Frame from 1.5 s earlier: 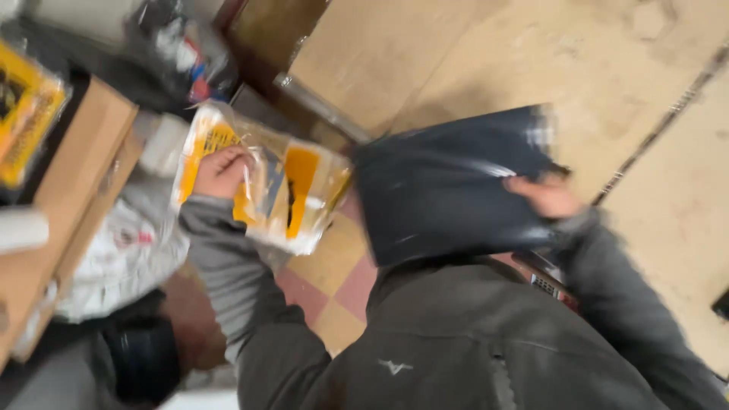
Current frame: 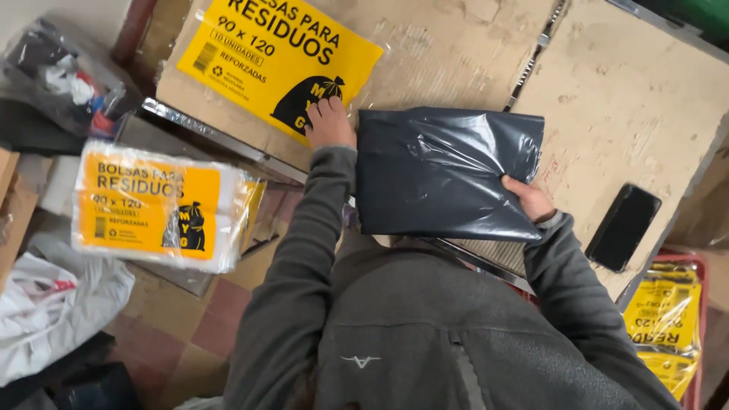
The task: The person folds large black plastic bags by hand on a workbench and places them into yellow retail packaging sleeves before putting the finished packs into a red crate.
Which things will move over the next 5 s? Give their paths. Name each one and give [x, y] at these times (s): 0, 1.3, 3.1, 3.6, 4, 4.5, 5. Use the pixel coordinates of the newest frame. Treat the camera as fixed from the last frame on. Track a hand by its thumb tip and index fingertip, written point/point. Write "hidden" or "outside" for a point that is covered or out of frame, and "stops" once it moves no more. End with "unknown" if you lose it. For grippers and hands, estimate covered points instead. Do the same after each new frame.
black plastic bag bundle: [449, 173] [362, 144] hidden hidden hidden hidden hidden
yellow packaging sleeve: [279, 57] outside outside outside outside hidden hidden
left hand: [345, 120]/[335, 109] [278, 79]/[270, 76] unknown
right hand: [506, 178]/[497, 166] [433, 161]/[432, 171] outside [529, 270]/[527, 264] [489, 256]/[489, 255] [534, 216]/[550, 207] [561, 285]/[587, 273]

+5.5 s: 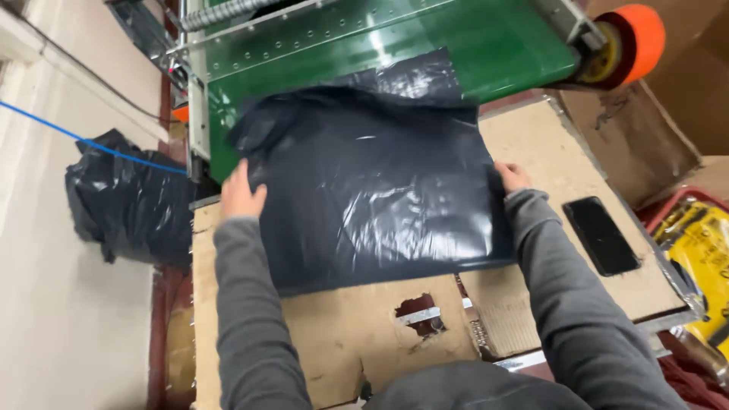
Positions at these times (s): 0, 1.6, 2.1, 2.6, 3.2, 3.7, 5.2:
black plastic bag bundle: [370, 188] [399, 159] [422, 153] [436, 175] [437, 217] [462, 247] [479, 278]
left hand: [263, 188]/[243, 172] [282, 179]/[288, 176] [259, 224]/[255, 223] [265, 235]/[260, 231] [398, 259]/[387, 239] [367, 349]/[340, 308] [449, 297]/[432, 286]
right hand: [500, 165]/[500, 168] [481, 115]/[480, 112] [515, 155]/[507, 153] [530, 163]/[531, 160] [412, 254]/[416, 226] [484, 254]/[501, 224] [503, 248]/[499, 230]

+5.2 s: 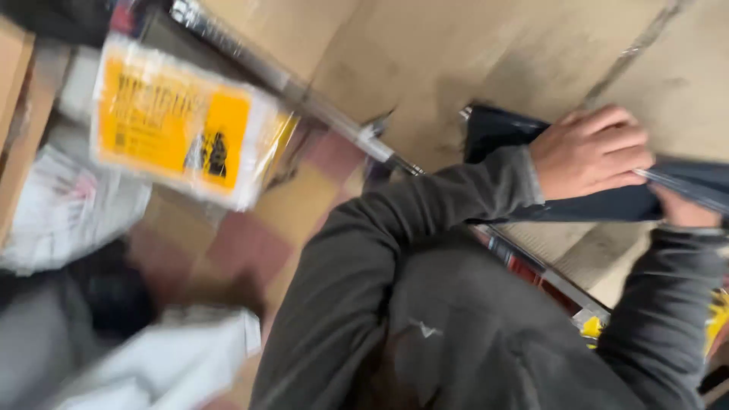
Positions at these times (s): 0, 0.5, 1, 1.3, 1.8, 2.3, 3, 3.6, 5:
black plastic bag bundle: [592, 177] [595, 139] [511, 140] [437, 140] [605, 32] [722, 186] [598, 112] [493, 107] hidden
yellow packaging sleeve: [177, 128] [184, 134] [231, 116] [348, 78] outside outside outside outside outside
left hand: [613, 172]/[614, 145] [261, 164]/[247, 154] [255, 136]/[255, 134] [371, 127]/[375, 118] [513, 75]/[524, 63] [511, 37]/[506, 28] [457, 37]/[458, 24] [446, 1]/outside unknown
right hand: [643, 183]/[665, 168] [669, 165]/[669, 152] unknown

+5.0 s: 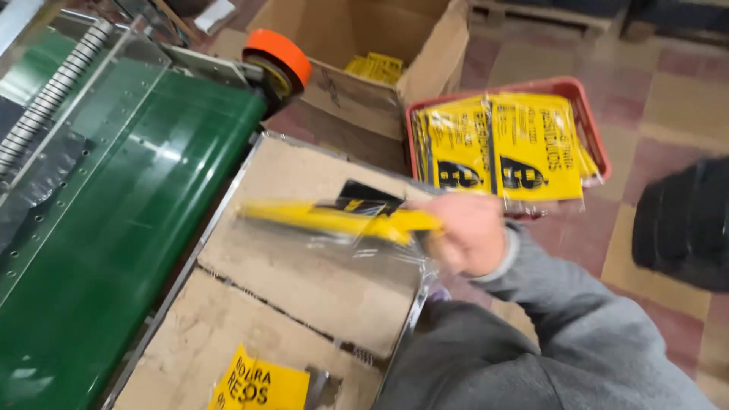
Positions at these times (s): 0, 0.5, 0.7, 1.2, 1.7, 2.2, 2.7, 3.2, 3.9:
yellow packaging sleeve: [339, 220] [356, 74] [358, 52] [358, 52] hidden hidden hidden hidden hidden
yellow packaging sleeve: [262, 387] [229, 355] [231, 361] [216, 389] stops
black plastic bag bundle: [29, 159] [29, 159] [29, 159] [29, 159] [29, 159] outside outside [156, 370] [189, 351]

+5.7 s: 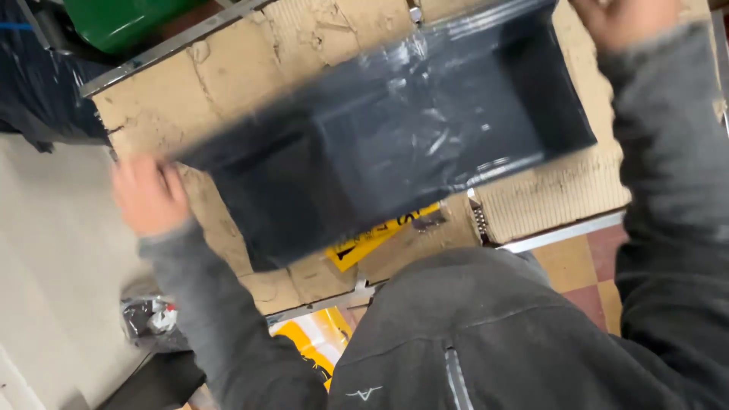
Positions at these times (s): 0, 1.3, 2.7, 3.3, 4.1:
yellow packaging sleeve: [376, 237] hidden [402, 241] [282, 155] [272, 151]
black plastic bag bundle: [399, 137] [417, 245] [488, 150] [456, 196] [418, 251]
left hand: [183, 172]/[177, 171] [364, 279]/[362, 267] [378, 262]/[363, 248] [243, 180]/[212, 176] [317, 219]/[304, 212]
right hand: [588, 36]/[585, 28] [380, 291]/[368, 270] [548, 102]/[550, 84] unknown

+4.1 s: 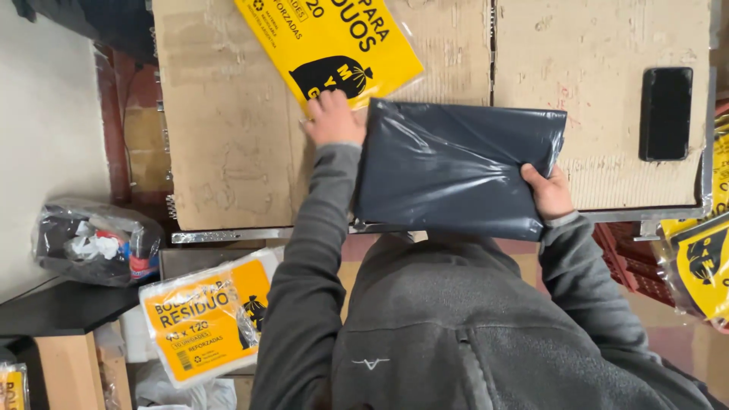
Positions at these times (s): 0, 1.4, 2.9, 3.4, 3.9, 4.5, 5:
yellow packaging sleeve: [328, 40] [304, 22] [473, 208] outside outside stops
black plastic bag bundle: [458, 169] [364, 177] hidden hidden hidden hidden hidden
left hand: [354, 121]/[343, 107] [277, 131]/[272, 130] [418, 259]/[409, 258] [504, 171]/[508, 160] [456, 142]/[454, 137] outside outside
right hand: [525, 167]/[521, 156] [433, 190]/[432, 188] [614, 292]/[633, 266] outside outside [513, 103]/[521, 100] [499, 99]/[507, 104]

